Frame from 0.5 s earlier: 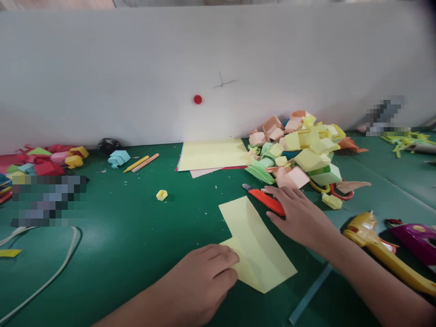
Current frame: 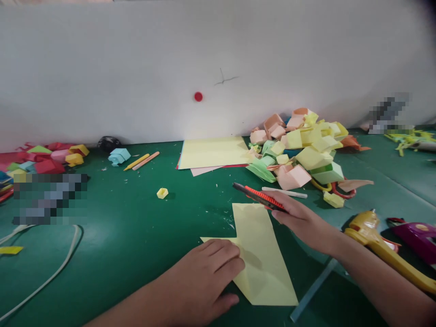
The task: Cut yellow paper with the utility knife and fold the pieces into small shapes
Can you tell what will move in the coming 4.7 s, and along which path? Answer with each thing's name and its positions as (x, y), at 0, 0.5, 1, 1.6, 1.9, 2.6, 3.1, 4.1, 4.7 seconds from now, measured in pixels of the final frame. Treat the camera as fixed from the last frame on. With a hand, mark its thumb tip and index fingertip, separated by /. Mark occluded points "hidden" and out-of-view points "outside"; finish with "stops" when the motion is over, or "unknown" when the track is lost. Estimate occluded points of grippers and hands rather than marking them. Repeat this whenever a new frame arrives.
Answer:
orange utility knife: (262, 197) (257, 209) (269, 214) (269, 216) (270, 216) (272, 216) (273, 217) (274, 214) (267, 206)
notched yellow paper sheet: (259, 254) (255, 241) (255, 240) (255, 240) (255, 240) (255, 239) (255, 240) (255, 239) (230, 219)
left hand: (237, 301)/(246, 272) (228, 298)/(246, 258) (228, 316)/(249, 256) (227, 317)/(249, 266) (227, 315)/(248, 264) (228, 319)/(248, 265) (227, 320)/(248, 265) (232, 315)/(250, 264) (214, 247)/(227, 233)
right hand: (271, 208)/(258, 192) (265, 215)/(255, 208) (272, 219)/(266, 214) (274, 220)/(267, 214) (275, 221)/(268, 215) (277, 221)/(270, 216) (278, 220)/(270, 215) (281, 218)/(273, 213) (273, 212)/(264, 202)

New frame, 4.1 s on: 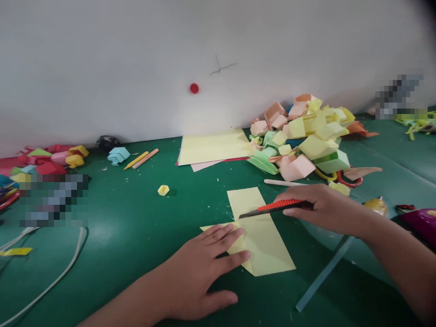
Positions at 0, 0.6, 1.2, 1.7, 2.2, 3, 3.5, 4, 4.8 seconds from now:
orange utility knife: (277, 206) (269, 199) (253, 213) (252, 214) (251, 211) (251, 212) (255, 210) (257, 210) (260, 209)
notched yellow paper sheet: (258, 232) (232, 213) (218, 210) stops
left hand: (236, 306)/(253, 257) (216, 241)/(229, 227) (236, 267)/(239, 232) (239, 268)/(238, 233) stops
right hand: (283, 210)/(275, 205) (275, 205)/(266, 194) (262, 217)/(252, 209) (258, 218)/(249, 212) (257, 214)/(249, 207) (259, 215)/(249, 211) (261, 214)/(252, 210) (264, 214)/(255, 211) (267, 213)/(258, 209)

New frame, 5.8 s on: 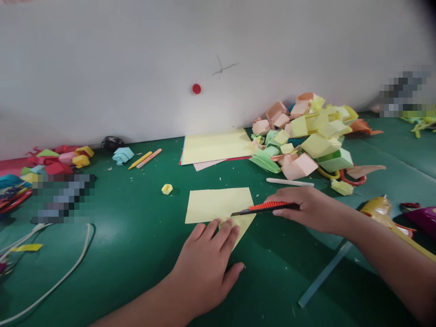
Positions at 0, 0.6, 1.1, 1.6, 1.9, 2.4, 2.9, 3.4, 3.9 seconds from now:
orange utility knife: (266, 207) (268, 207) (270, 207) (271, 206) (272, 206) (273, 205) (274, 205) stops
right hand: (272, 211)/(266, 207) (274, 211)/(266, 206) (276, 211)/(268, 207) (277, 210)/(270, 206) (278, 210)/(269, 205) (279, 209)/(271, 204) (281, 209)/(272, 204) stops

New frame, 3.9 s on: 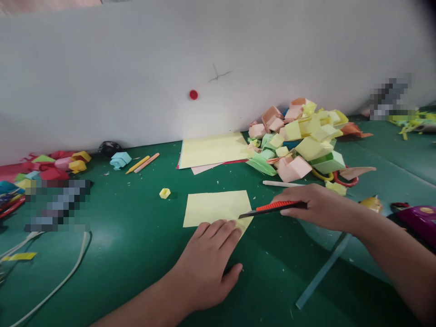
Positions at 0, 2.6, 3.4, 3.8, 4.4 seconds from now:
orange utility knife: (274, 207) (284, 205) (288, 205) stops
right hand: (280, 210)/(272, 207) (291, 208)/(284, 205) (295, 209)/(289, 207) stops

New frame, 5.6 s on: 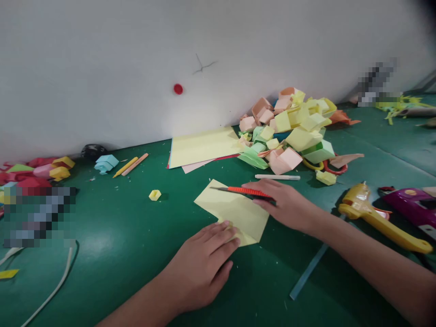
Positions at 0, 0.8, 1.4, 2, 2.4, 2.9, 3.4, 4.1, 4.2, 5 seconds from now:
orange utility knife: (246, 192) (229, 209) (232, 209) (231, 210) (232, 209) (232, 209) (234, 204) (251, 181) (252, 179) (258, 180)
notched yellow paper sheet: (233, 211) (242, 221) (244, 221) (244, 220) (245, 221) (245, 221) (247, 216) (248, 205) stops
folded yellow paper triangle: hidden hidden hidden (235, 238) (235, 241) (235, 248) (238, 253) (231, 240) (232, 241) (224, 239)
left hand: (228, 261)/(244, 243) (238, 316)/(250, 256) (227, 253)/(233, 253) (227, 247)/(228, 251) (226, 252)/(226, 251) (228, 258)/(226, 258) (229, 264)/(231, 264) (207, 235)/(212, 235) (206, 237)/(212, 240) (205, 250)/(222, 227)
right hand: (256, 198)/(242, 188) (247, 212)/(228, 206) (251, 210)/(228, 205) (250, 210)/(226, 205) (251, 210)/(228, 206) (252, 210)/(228, 205) (251, 205)/(230, 202) (256, 185)/(251, 181) (259, 185)/(253, 182) (271, 189)/(259, 184)

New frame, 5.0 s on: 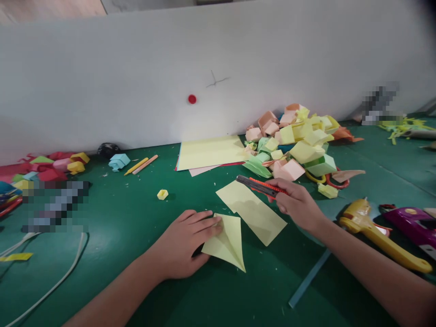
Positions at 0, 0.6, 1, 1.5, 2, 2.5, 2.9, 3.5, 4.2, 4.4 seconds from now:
orange utility knife: (262, 187) (260, 192) (257, 197) stops
folded yellow paper triangle: (227, 240) (227, 241) (228, 246) (233, 253) (231, 234) (231, 235) (230, 232) (227, 230) stops
left hand: (208, 250)/(226, 229) (224, 273)/(223, 235) (227, 272)/(223, 253) (225, 277)/(236, 250) (222, 253)/(232, 248) (221, 259)/(223, 255) (218, 245)/(230, 235) (219, 241)/(227, 231) stops
right hand: (274, 196)/(263, 191) (269, 199)/(256, 187) (268, 204)/(253, 191) (250, 249)/(226, 245) (246, 247)/(249, 251) (243, 237)/(246, 242) (244, 230)/(246, 236) (240, 240)/(225, 229) (240, 232)/(224, 226) (240, 233)/(223, 224)

